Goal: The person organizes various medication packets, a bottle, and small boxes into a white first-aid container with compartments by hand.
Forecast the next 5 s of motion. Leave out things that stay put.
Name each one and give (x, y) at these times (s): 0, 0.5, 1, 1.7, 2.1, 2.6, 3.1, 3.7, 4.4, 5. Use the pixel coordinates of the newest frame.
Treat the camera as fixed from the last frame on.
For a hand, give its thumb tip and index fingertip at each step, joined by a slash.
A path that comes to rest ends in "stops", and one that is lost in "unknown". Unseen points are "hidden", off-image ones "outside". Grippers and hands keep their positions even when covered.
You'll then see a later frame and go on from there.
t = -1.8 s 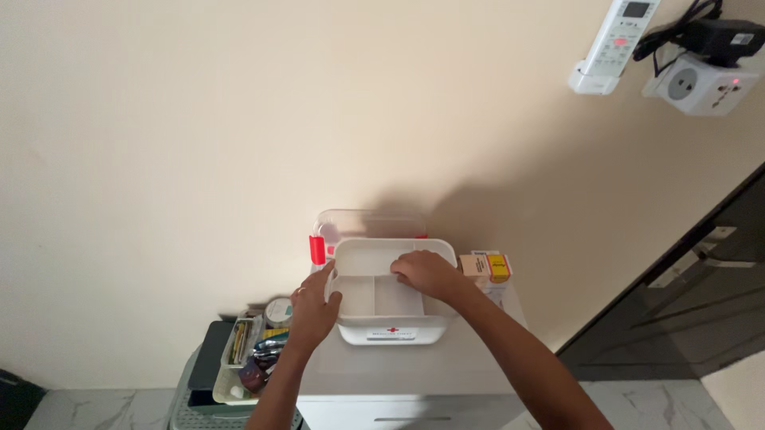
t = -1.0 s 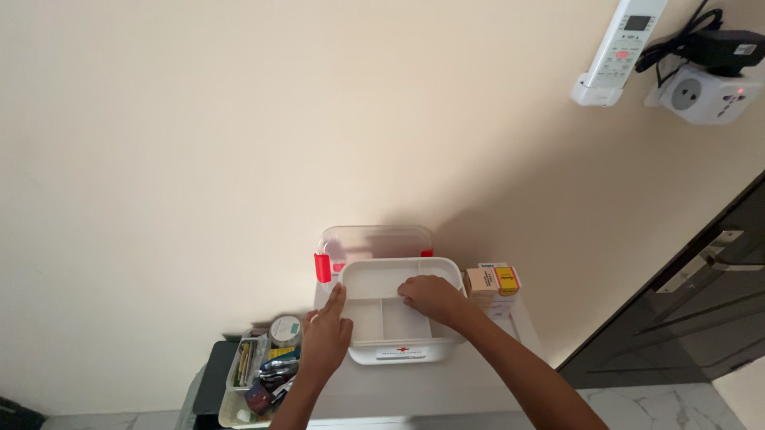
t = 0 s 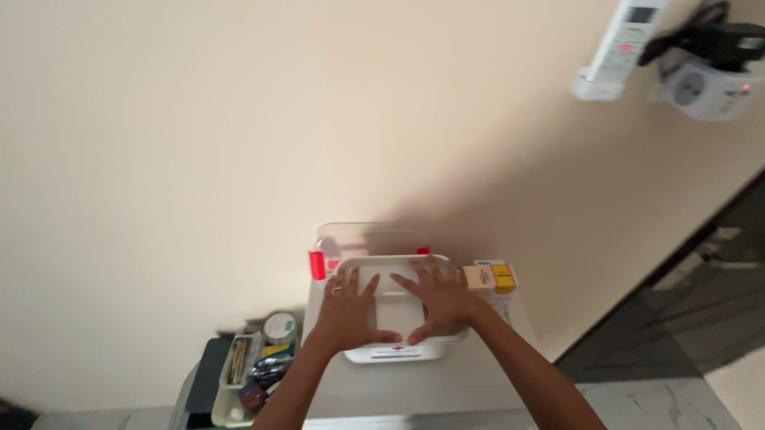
bunch of peach, yellow and white medicine boxes: (490, 279) (483, 292) (478, 296) (569, 307) (564, 299) (535, 286) (523, 278) (525, 282) (519, 279) (497, 270)
small white medicine box: hidden hidden hidden (481, 287) (495, 272) (504, 268) hidden hidden (512, 247) (512, 245)
left hand: (401, 342)/(375, 274) (406, 327)/(387, 261) (410, 322)/(392, 259) (485, 279)/(486, 264) (499, 269)/(498, 254) (510, 261)/(509, 250) (498, 277)/(517, 242) (517, 270)/(515, 253) (502, 270)/(513, 236) (387, 291)/(376, 252)
right hand: (413, 350)/(394, 274) (486, 313)/(476, 266) (485, 310)/(472, 276) (571, 324)/(568, 282) (567, 318)/(563, 276) (538, 300)/(530, 264) (529, 288)/(520, 254) (528, 306)/(529, 268) (528, 307)/(516, 281) (393, 300)/(389, 273)

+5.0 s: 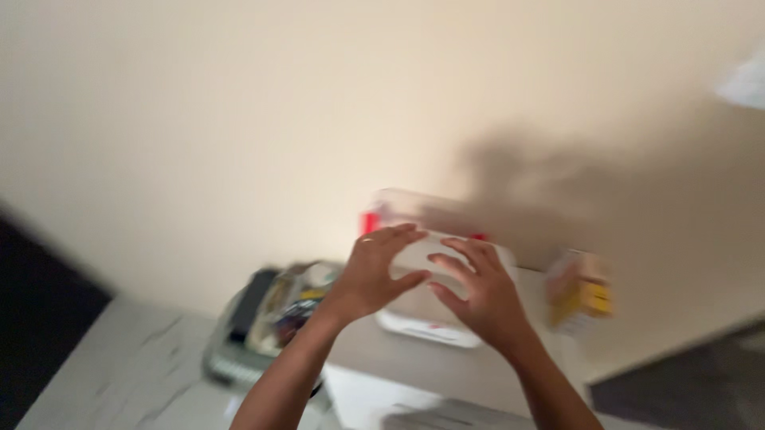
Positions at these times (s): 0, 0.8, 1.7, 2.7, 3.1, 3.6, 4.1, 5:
beige bin of medication packets: (293, 313) (307, 300) (290, 316) (255, 331) (276, 369) outside outside outside
left hand: (428, 278)/(426, 234) (280, 293)/(280, 291) (263, 315)/(264, 304) (220, 339)/(225, 317) (232, 385)/(239, 349) outside/(372, 409) outside outside/(482, 410)
right hand: (432, 288)/(435, 260) (340, 266)/(347, 267) (314, 295)/(307, 302) (284, 298)/(295, 285) (301, 347)/(315, 316) (495, 412)/(483, 387) outside (623, 416)/(604, 380)

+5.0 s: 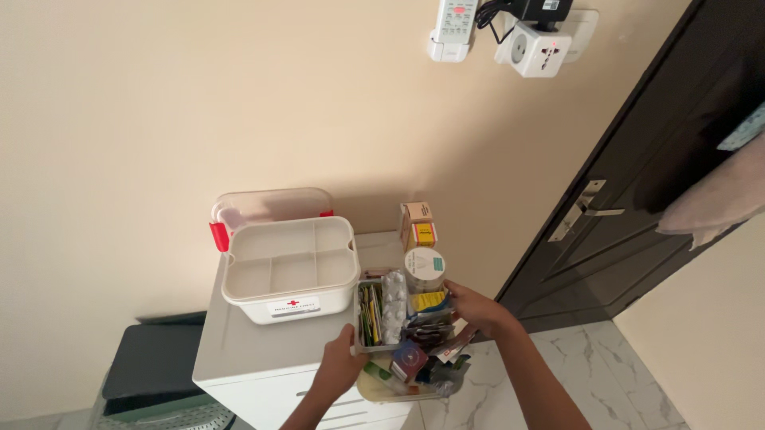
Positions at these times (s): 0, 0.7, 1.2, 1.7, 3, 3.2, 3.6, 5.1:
clear round plastic jar: (424, 274) (424, 274) (423, 270) (431, 256) (300, 416) (255, 409) (230, 408) (302, 369)
round jar lid with white and teal label: (424, 264) (424, 264) (423, 263) (434, 236) (305, 309) (243, 327) (244, 339) (290, 310)
small green tube: (380, 374) (380, 374) (380, 374) (380, 374) (380, 374) (380, 374) (380, 374) (376, 357)
left hand: (366, 351)/(356, 338) (365, 348)/(352, 333) (371, 346)/(350, 325) (373, 347)/(350, 323) outside/(310, 367) outside/(271, 353) outside/(251, 355) (306, 410)/(299, 328)
right hand: (446, 295)/(436, 278) (453, 271)/(450, 246) (438, 294)/(405, 259) (447, 266)/(415, 225) (343, 338)/(295, 283) (297, 332)/(244, 300) (262, 361)/(237, 328) (390, 372)/(389, 358)

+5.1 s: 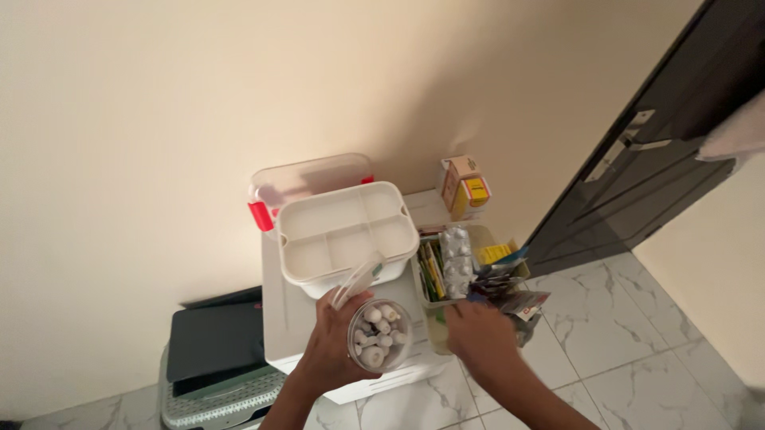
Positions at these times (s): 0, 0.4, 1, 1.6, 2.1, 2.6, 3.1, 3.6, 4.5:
beige bin of medication packets: (476, 283) (476, 283) (476, 283) (476, 283) (476, 283) (466, 286) (470, 292) (470, 309) (470, 309)
clear round plastic jar: (379, 336) (383, 344) (369, 341) (364, 342) (367, 340) (374, 338) (376, 335) stops
small green tube: (441, 317) (371, 356) hidden hidden hidden hidden hidden hidden hidden
left hand: (380, 373)/(365, 296) (381, 380)/(367, 298) (374, 377)/(359, 294) (368, 374)/(350, 295) (366, 373)/(349, 293) (375, 373)/(360, 296) (374, 367)/(360, 290) (376, 360)/(360, 286) (372, 364)/(357, 283)
right hand: (455, 329)/(451, 316) (394, 383)/(389, 362) (374, 366)/(358, 346) (369, 362)/(353, 341) (459, 330)/(454, 324) (455, 349)/(451, 348) (452, 361)/(446, 347) (437, 332)/(444, 340) (381, 366)/(389, 359)

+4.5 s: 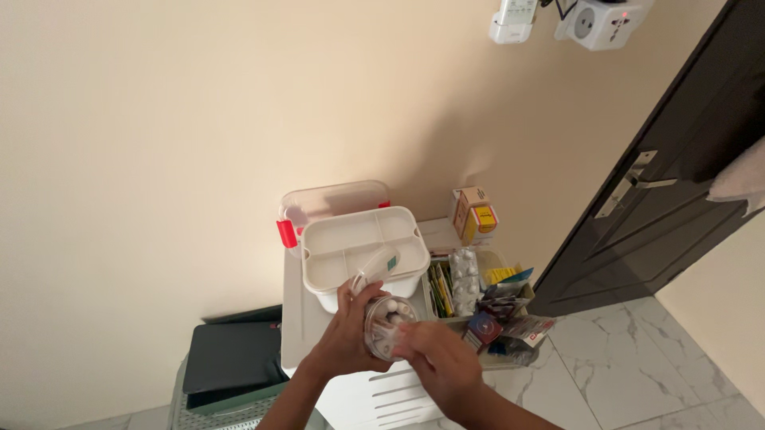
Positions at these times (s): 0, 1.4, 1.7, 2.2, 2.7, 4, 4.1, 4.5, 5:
clear round plastic jar: (390, 327) (374, 328) (374, 330) (373, 333) (375, 337) (359, 331) (357, 333) (345, 329) (330, 314)
round jar lid with white and teal label: (374, 269) (361, 267) (366, 271) (366, 271) (380, 272) (367, 306) (361, 311) (349, 304) (327, 297)
small pale tube: (385, 333) (365, 329) (366, 329) hidden hidden hidden hidden hidden hidden
left hand: (388, 360)/(377, 281) (376, 359)/(364, 286) (375, 360)/(369, 287) (379, 362)/(370, 291) (382, 358)/(377, 287) (365, 362)/(348, 259) (365, 360)/(346, 256) (360, 351)/(329, 254) (342, 334)/(291, 246)
right hand: (397, 348)/(404, 340) (395, 358)/(385, 340) (388, 349)/(380, 335) (378, 347)/(371, 333) (372, 334)/(372, 325) (388, 366)/(336, 291) (379, 371)/(324, 297) (343, 351)/(326, 284) (329, 349)/(291, 292)

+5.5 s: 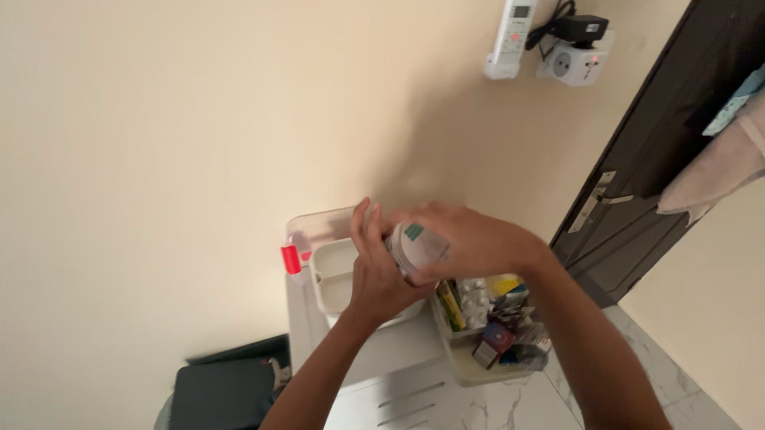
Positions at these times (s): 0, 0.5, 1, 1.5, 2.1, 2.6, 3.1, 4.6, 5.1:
clear round plastic jar: (412, 253) (462, 207) (453, 203) (430, 243) (433, 251) (442, 240) stops
round jar lid with white and teal label: (421, 244) (477, 191) (460, 184) (426, 226) (427, 237) (442, 230) stops
left hand: (435, 275)/(374, 205) (473, 227)/(424, 168) (472, 232)/(417, 164) (430, 244)/(373, 194) (433, 243)/(380, 197) (454, 271)/(466, 253) (459, 293)/(480, 271) (448, 307)/(448, 296) (470, 342)/(460, 319)
right hand: (408, 279)/(390, 223) (475, 225)/(445, 178) (455, 210)/(454, 166) (426, 248)/(424, 219) (427, 260)/(424, 232) (446, 238)/(442, 219) (508, 272)/(500, 263) (450, 283)/(445, 272) (452, 279)/(448, 273)

